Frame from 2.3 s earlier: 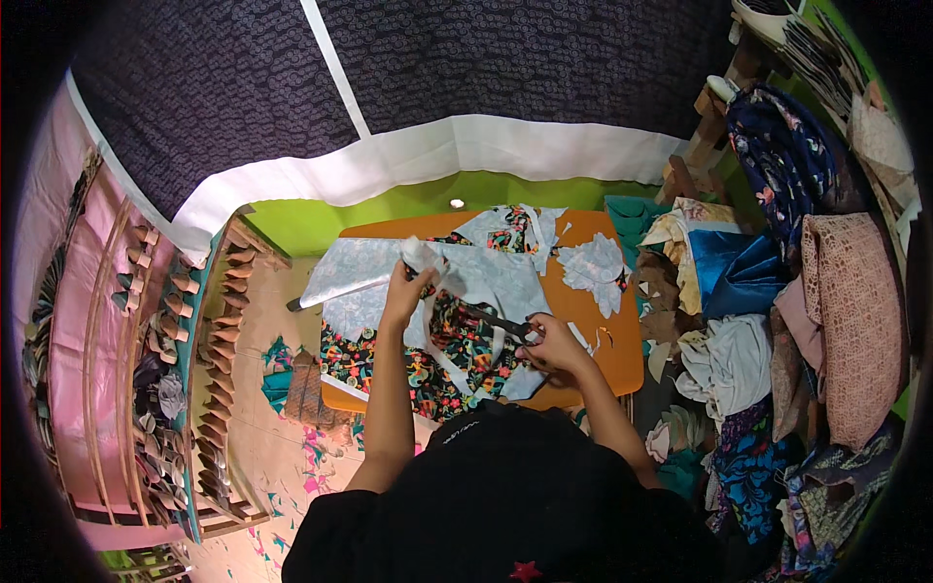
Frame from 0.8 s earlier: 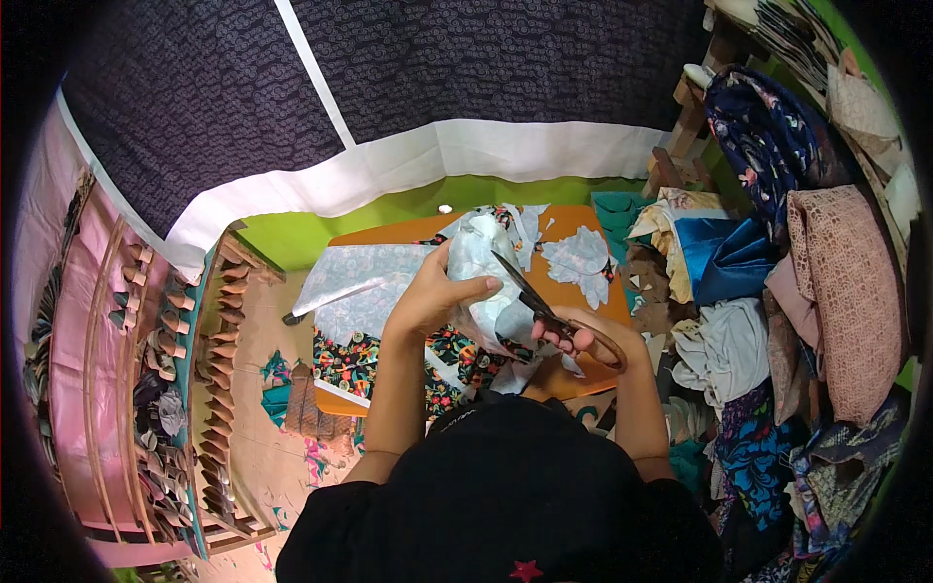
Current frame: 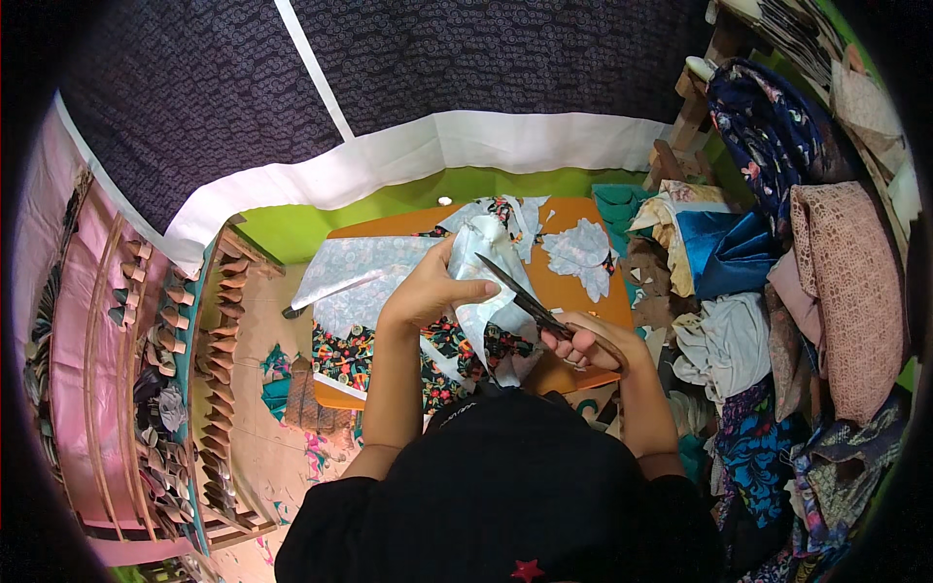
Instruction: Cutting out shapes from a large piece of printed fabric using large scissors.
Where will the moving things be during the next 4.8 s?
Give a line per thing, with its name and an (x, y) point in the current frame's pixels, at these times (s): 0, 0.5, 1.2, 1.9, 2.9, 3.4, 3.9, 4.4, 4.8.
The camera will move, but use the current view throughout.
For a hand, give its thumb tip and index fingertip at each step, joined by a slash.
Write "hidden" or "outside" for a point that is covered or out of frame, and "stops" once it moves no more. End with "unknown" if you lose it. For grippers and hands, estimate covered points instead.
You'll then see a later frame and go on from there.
large tailor's scissors: (545, 318) (558, 298) (510, 246) (529, 274) (530, 293) stops
large printed fabric with pale backing: (437, 291) (452, 275) (444, 284) (444, 274) (441, 272) (441, 270) stops
left hand: (496, 287)/(493, 243) (452, 267)/(450, 268) (524, 284)/(552, 296) (489, 228)/(491, 233) (506, 247)/(490, 231) (501, 247)/(489, 240) (509, 249)/(501, 246) stops
right hand: (554, 315)/(555, 343) (568, 307)/(566, 333) (547, 218)/(509, 273) (512, 289)/(521, 301) (561, 312)/(503, 312) (556, 319)/(503, 310) (551, 297)/(508, 313) (539, 302)/(513, 313) (531, 301)/(516, 318)

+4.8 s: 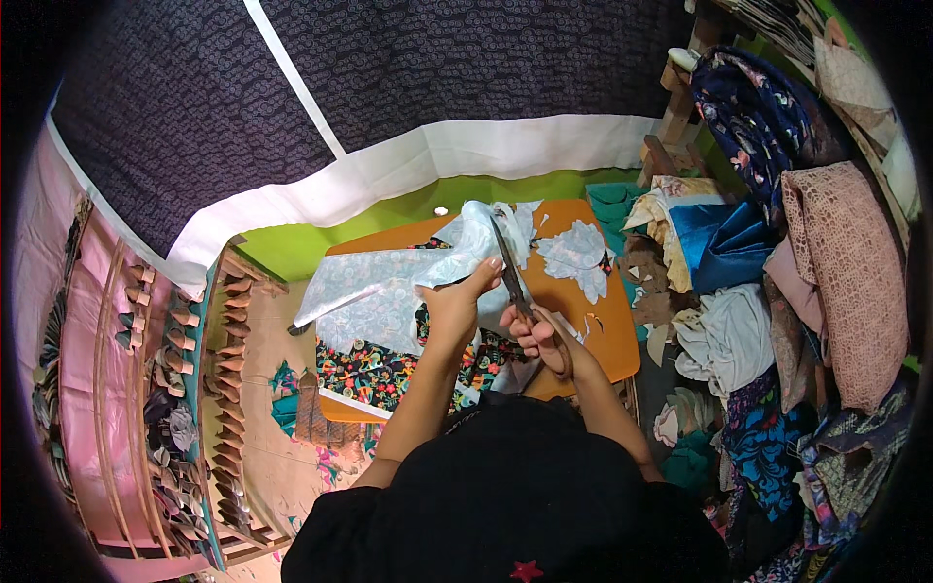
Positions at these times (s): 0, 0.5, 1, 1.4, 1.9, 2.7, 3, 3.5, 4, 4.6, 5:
right hand: (522, 308)/(509, 326) (523, 319)/(511, 328) (530, 325)/(515, 323) (532, 313)/(514, 321) (512, 328)/(524, 327) (544, 333)/(503, 323) (543, 331)/(509, 330) (524, 326)/(509, 324) (527, 328)/(511, 332) (514, 328)/(517, 330) (526, 321)/(521, 324)

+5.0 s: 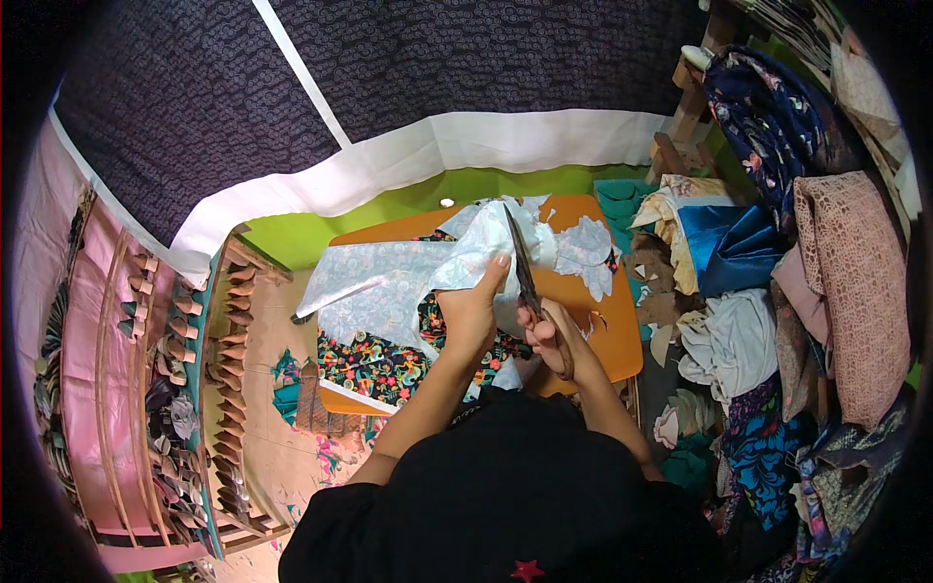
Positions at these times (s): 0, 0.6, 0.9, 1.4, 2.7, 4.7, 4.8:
large printed fabric with pale backing: (439, 277) (439, 276) (439, 277) (437, 278) (430, 276) (436, 298) (436, 295)
left hand: (503, 258)/(493, 252) (503, 260)/(492, 250) (503, 265)/(492, 250) (503, 268)/(492, 253) (487, 264)/(487, 259) (498, 276)/(487, 268) (497, 270)/(486, 261)

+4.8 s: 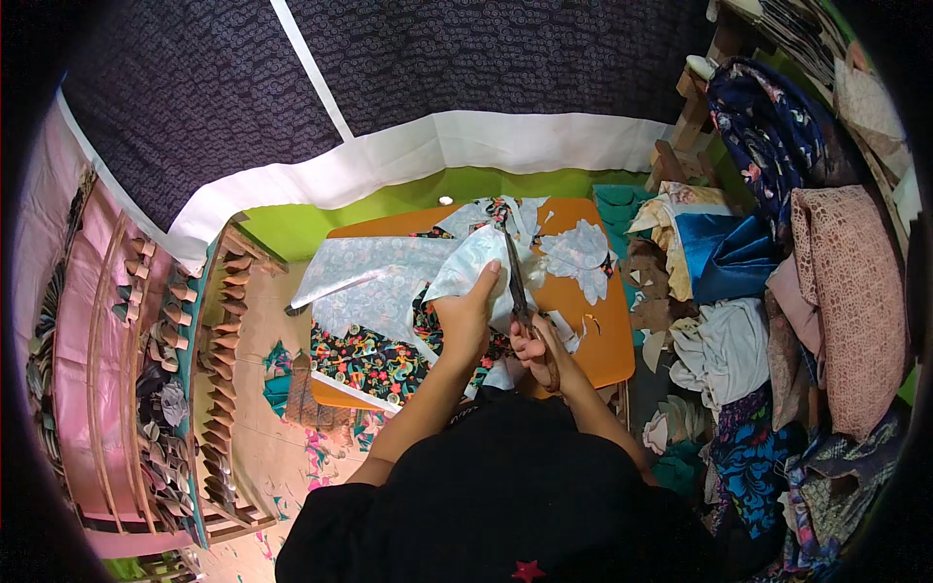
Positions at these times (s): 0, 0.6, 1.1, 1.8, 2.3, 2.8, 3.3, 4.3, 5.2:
large tailor's scissors: (523, 313) (524, 311) (524, 311) (526, 310) (535, 311) (532, 312) (511, 320) (431, 311) (396, 307)
large printed fabric with pale backing: (432, 289) (434, 285) (433, 286) (432, 289) (435, 288) (436, 281) (422, 293) (365, 277) (348, 271)
left hand: (494, 266)/(483, 257) (500, 263)/(489, 255) (502, 267)/(490, 259) (502, 271)/(492, 264) (510, 276)/(500, 269) (509, 287)/(513, 283) (480, 281)/(472, 273) (406, 276)/(400, 266) (374, 269)/(372, 259)
right hand: (520, 320)/(514, 335) (523, 331)/(515, 336) (528, 319)/(515, 334) (532, 327)/(521, 338) (542, 318)/(530, 336) (528, 334)/(526, 335) (510, 343)/(505, 347) (422, 331)/(424, 331) (405, 326)/(387, 323)

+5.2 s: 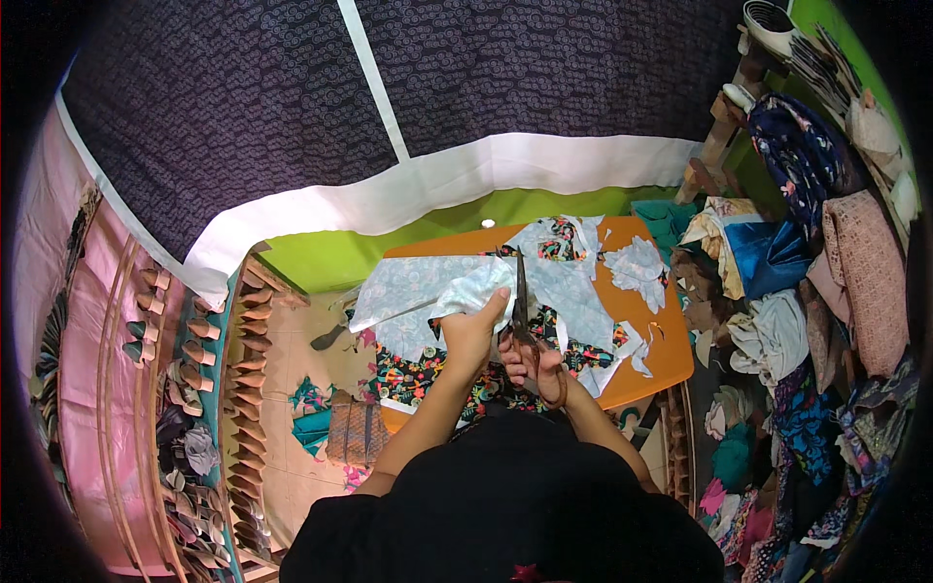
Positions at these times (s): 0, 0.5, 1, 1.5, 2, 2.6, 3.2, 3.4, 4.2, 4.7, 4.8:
large tailor's scissors: (522, 329) (525, 337) (528, 339) (528, 340) (525, 344) (528, 343) (528, 352) (532, 351) (538, 353) (543, 357) (545, 356)
large printed fabric with pale backing: (469, 296) (470, 301) (472, 306) (473, 307) (472, 308) (475, 309) (474, 309) (477, 309) stops
left hand: (504, 292)/(493, 282) (503, 298)/(492, 287) (505, 303)/(499, 300) (504, 302)/(496, 300) (504, 304)/(497, 301) (511, 309)/(503, 308) (511, 315)/(532, 304) (511, 316)/(516, 311) (515, 314)/(522, 320) (512, 307)/(522, 307) (519, 312)/(525, 309)
right hand: (545, 347)/(502, 348) (532, 358)/(515, 356) (539, 356)/(508, 358) (526, 364)/(518, 359) (556, 372)/(508, 362) (558, 369)/(510, 366) (577, 366)/(505, 382) (574, 373)/(512, 378) (581, 382)/(516, 377) (582, 385)/(521, 383) (585, 383)/(523, 380)

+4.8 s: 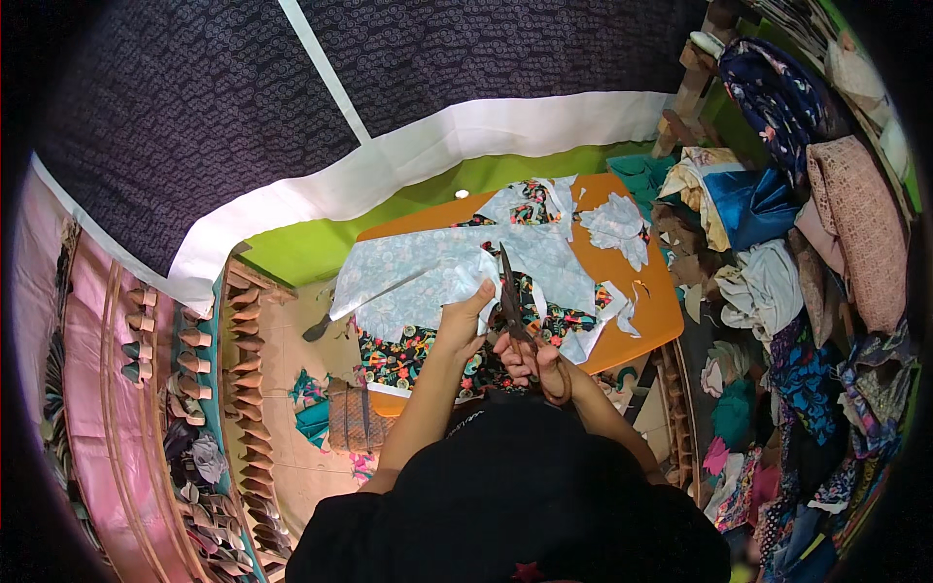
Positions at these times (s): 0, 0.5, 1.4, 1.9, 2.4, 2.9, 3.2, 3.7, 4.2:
large tailor's scissors: (516, 325) (522, 324) (524, 323) (521, 327) (519, 331) (517, 327) (516, 328) (522, 335) (570, 303)
left hand: (487, 281)/(495, 278) (499, 290)/(498, 279) (502, 305)/(493, 292) (500, 316)/(488, 294) (494, 319)/(482, 297) (490, 321)/(479, 292) (489, 325)/(478, 292) (487, 339)/(481, 302) (501, 308)/(491, 297)
right hand: (558, 351)/(499, 351) (560, 351)/(511, 352) (559, 351)/(521, 351) (552, 330)/(528, 356) (550, 348)/(526, 359) (531, 351)/(526, 358) (527, 352)/(525, 358) (546, 351)/(535, 366) (554, 320)/(562, 327)

